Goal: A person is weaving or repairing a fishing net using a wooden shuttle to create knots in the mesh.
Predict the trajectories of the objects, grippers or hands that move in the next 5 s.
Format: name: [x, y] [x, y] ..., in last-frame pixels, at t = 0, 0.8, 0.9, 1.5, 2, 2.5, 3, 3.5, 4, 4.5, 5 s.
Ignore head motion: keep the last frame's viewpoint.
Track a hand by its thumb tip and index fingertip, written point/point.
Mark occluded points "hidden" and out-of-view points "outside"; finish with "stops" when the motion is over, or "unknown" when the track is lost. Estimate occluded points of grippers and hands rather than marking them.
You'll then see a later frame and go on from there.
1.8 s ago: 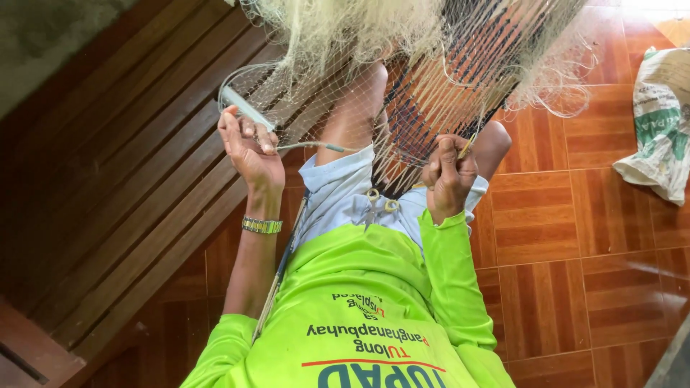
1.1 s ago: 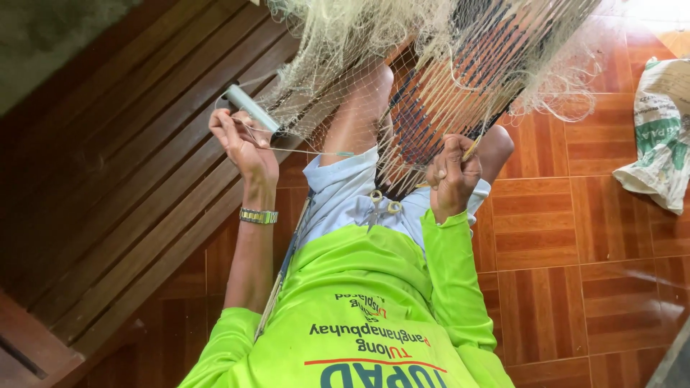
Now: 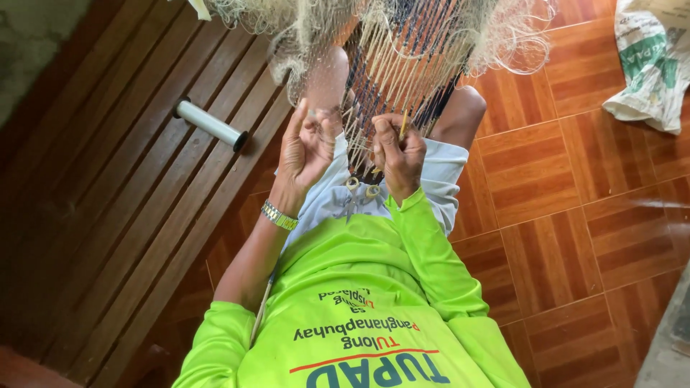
yellow-handled scissors: [357, 197] [357, 197] [357, 197] [357, 197] [357, 197] [359, 200] [360, 200] [368, 203] [370, 196] [395, 191] [371, 192]
wooden netting shuttle: [402, 131] [396, 130] [396, 130] [387, 134] [395, 155] hidden hidden hidden hidden hidden [404, 214]
white fishing net: [329, 27] [330, 34] [330, 34] [315, 50] [287, 87] [281, 85] [289, 45] [289, 38] [282, 37] [282, 45] [281, 47]
left hand: [299, 103]/[306, 118] [298, 119]/[310, 128] [292, 115]/[312, 127] [314, 127]/[304, 142] [301, 125]/[291, 142] [296, 128]/[289, 145] [292, 127]/[295, 146] [290, 127]/[292, 147] [292, 128]/[293, 147] [289, 131]/[290, 151] [288, 131]/[288, 152]
right hand: [384, 123]/[377, 119] [376, 124]/[370, 119] [375, 124]/[369, 119] [370, 130]/[363, 127] [371, 162]/[376, 148] [385, 193]/[358, 185] [366, 205]/[360, 188] [385, 202]/[362, 188] [380, 201]/[370, 185] [388, 191]/[400, 171] [372, 218]/[359, 197]

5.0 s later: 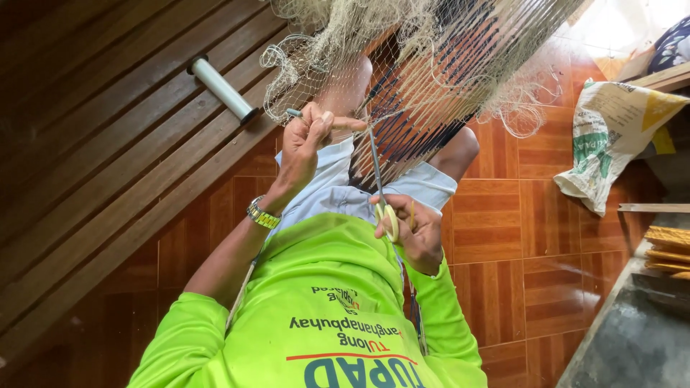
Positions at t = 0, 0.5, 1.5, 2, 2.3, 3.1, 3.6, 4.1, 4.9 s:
yellow-handled scissors: [381, 194] [373, 180] [377, 174] [381, 192] [378, 176] [375, 162] [374, 172] [379, 168] [374, 157]
wooden netting shuttle: [412, 220] [408, 204] [411, 196] [418, 207] [410, 193] [405, 181] [403, 188] [405, 183] [403, 176]
right hand: [381, 217]/[371, 195] [380, 203]/[370, 185] [385, 192]/[373, 177] [393, 216]/[383, 191] [388, 201]/[382, 176] [382, 188]/[378, 167] [385, 196]/[379, 174] [387, 192]/[385, 169] [382, 186]/[380, 164]

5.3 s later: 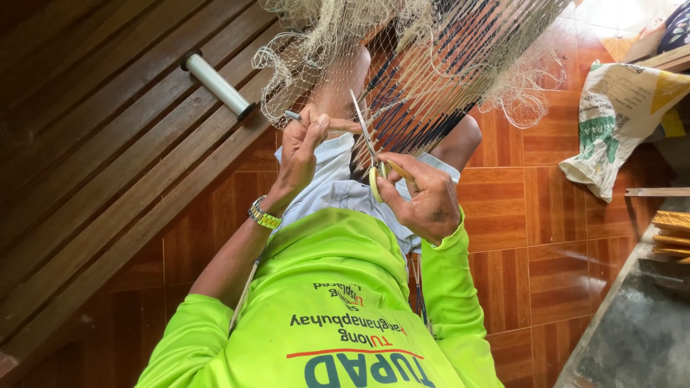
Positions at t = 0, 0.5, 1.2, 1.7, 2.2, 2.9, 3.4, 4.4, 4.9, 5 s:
yellow-handled scissors: [372, 153] [367, 179] [349, 188] stops
wooden netting shuttle: [402, 172] [401, 197] [391, 163] [384, 136] [382, 117] [394, 118] [387, 121] [387, 125] [384, 118] [380, 120]
white fishing net: [342, 32] [340, 32] [349, 25] [351, 24] [352, 25] [351, 17] stops
left hand: [320, 118]/[317, 139] [317, 112]/[317, 131] [316, 104]/[313, 126] [320, 112]/[319, 130] stops
right hand: [380, 180]/[378, 158] [379, 200]/[370, 177] [362, 195]/[361, 190] [361, 115]/[362, 99] [364, 107]/[360, 102] [390, 116]/[381, 98] [386, 120]/[382, 110] [389, 127]/[381, 114] [388, 123]/[378, 112] [385, 124]/[374, 113]

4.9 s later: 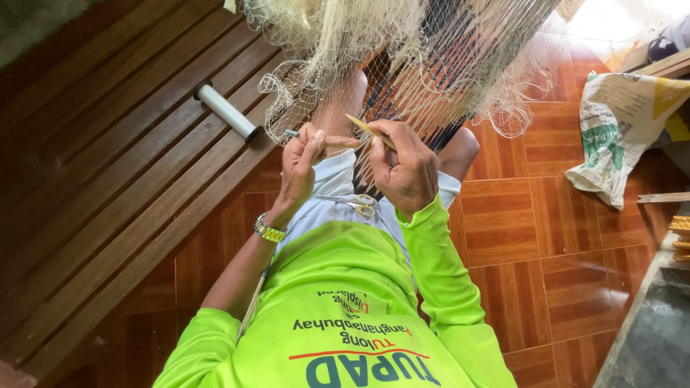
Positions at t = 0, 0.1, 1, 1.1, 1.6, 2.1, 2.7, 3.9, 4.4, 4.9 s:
wooden netting shuttle: [374, 133] [370, 135] [368, 133] [368, 133] [368, 134] [377, 133] [376, 132] [365, 135] [377, 119] [375, 128]
white fishing net: [343, 45] [341, 46] [339, 47] [340, 48] [340, 49] [340, 51] [341, 45] [351, 27] [360, 26] [368, 28]
left hand: [315, 134]/[313, 153] [317, 134]/[315, 151] [316, 135]/[315, 154] [316, 135]/[315, 155] [314, 137]/[314, 155] [315, 135]/[315, 155] [314, 134]/[314, 153] [297, 130]/[321, 134] [359, 136]/[363, 139] [346, 148]/[346, 139]
right hand: [378, 137]/[368, 128] [375, 138]/[364, 128] [376, 138]/[365, 129] [377, 138]/[365, 129] [377, 139]/[365, 130] [385, 138]/[373, 130] [380, 134]/[372, 127] [385, 131]/[368, 121] [395, 126]/[379, 112] [411, 126]/[399, 99]

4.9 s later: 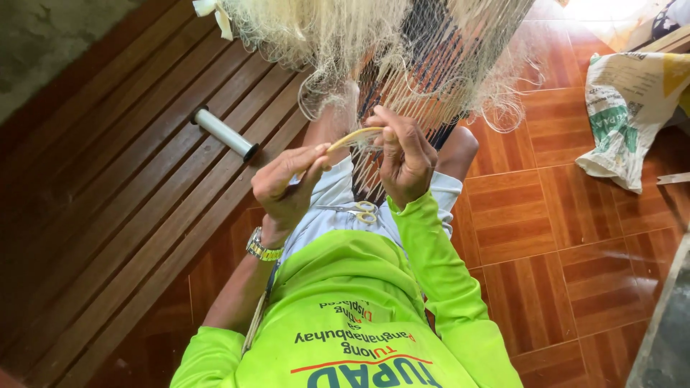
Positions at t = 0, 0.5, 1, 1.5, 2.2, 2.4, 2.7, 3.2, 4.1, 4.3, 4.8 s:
wooden netting shuttle: [355, 136] [346, 155] [347, 169] [335, 197] [321, 184] [322, 183] [319, 179] [313, 169] [306, 174] [311, 161] [285, 168]
white fishing net: [336, 41] [331, 47] [331, 49] [351, 51] [352, 50] [350, 50] [342, 54] [360, 61] [345, 51] [336, 53] [338, 58]
left hand: [329, 158]/[328, 149] [335, 178]/[337, 133] [341, 152]/[360, 146] [334, 142]/[344, 149] [308, 132]/[308, 146] [306, 129]/[305, 142] [305, 127]/[302, 140] [292, 117]/[292, 136] [315, 121]/[331, 112] [335, 142]/[347, 120] [310, 141]/[308, 168]
right hand: [390, 131]/[376, 106] [368, 140]/[365, 127] [377, 164]/[378, 154] [391, 171]/[392, 164] [503, 179]/[492, 176] [512, 188]/[511, 181] [526, 213]/[523, 214] [572, 224]/[566, 222] [404, 198]/[406, 200] [370, 203]/[369, 200] [382, 178]/[383, 180]

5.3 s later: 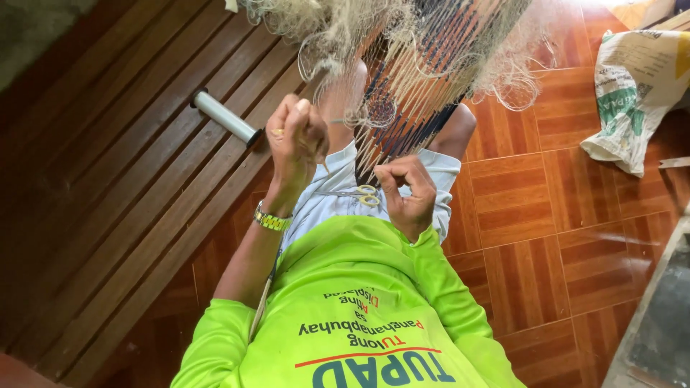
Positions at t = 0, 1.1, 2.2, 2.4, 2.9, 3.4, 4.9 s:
wooden netting shuttle: [305, 150] [315, 181] [304, 175] [305, 180] [303, 170] [283, 168] [296, 186]
white fishing net: [350, 34] [349, 47] [331, 103] [335, 102] [326, 110] [334, 115] [345, 97]
left hand: [301, 105]/[299, 127] [348, 166]/[369, 153] [348, 152]/[351, 145] [347, 156]/[350, 147] [347, 154]/[352, 150] [352, 162]/[348, 156] [344, 169]/[347, 163]
right hand: [377, 168]/[377, 171] [359, 173]/[356, 175] [383, 125]/[379, 122] [359, 134]/[353, 132] [360, 153]/[349, 131] [365, 159]/[362, 160] [354, 160]/[353, 158]

